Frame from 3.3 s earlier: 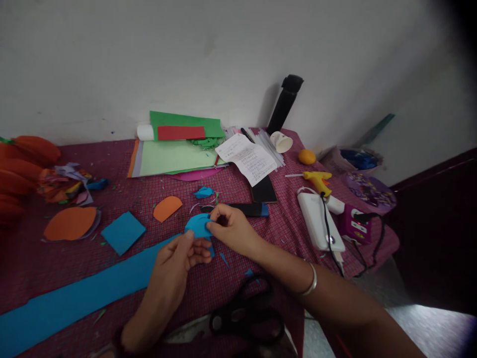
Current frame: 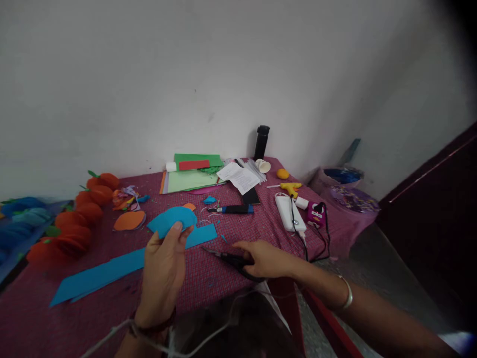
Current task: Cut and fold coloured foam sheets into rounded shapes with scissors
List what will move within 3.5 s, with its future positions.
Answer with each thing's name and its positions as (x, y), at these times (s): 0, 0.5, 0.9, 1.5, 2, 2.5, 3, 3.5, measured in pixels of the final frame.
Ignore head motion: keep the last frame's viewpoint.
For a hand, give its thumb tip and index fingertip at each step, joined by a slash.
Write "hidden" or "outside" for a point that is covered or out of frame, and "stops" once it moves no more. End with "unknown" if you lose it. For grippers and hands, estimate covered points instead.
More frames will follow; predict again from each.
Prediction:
rounded blue foam piece: (175, 221) (168, 220) (173, 218) (185, 217) (192, 216) (196, 216) stops
black-handled scissors: (233, 261) (222, 241) (206, 247) (212, 245) (217, 244) (219, 245) (220, 245) (223, 247)
left hand: (186, 222)/(177, 230) (177, 218)/(176, 230) (182, 218)/(185, 226) (195, 218)/(198, 231) (201, 216)/(201, 222) (206, 215)/(203, 223) (203, 216)/(202, 226) (204, 214)/(203, 221)
right hand: (247, 272)/(231, 250) (242, 269)/(210, 238) (211, 273)/(197, 235) (212, 270)/(205, 236) (219, 265)/(208, 235) (224, 269)/(210, 236) (221, 268)/(214, 237) (227, 267)/(211, 240)

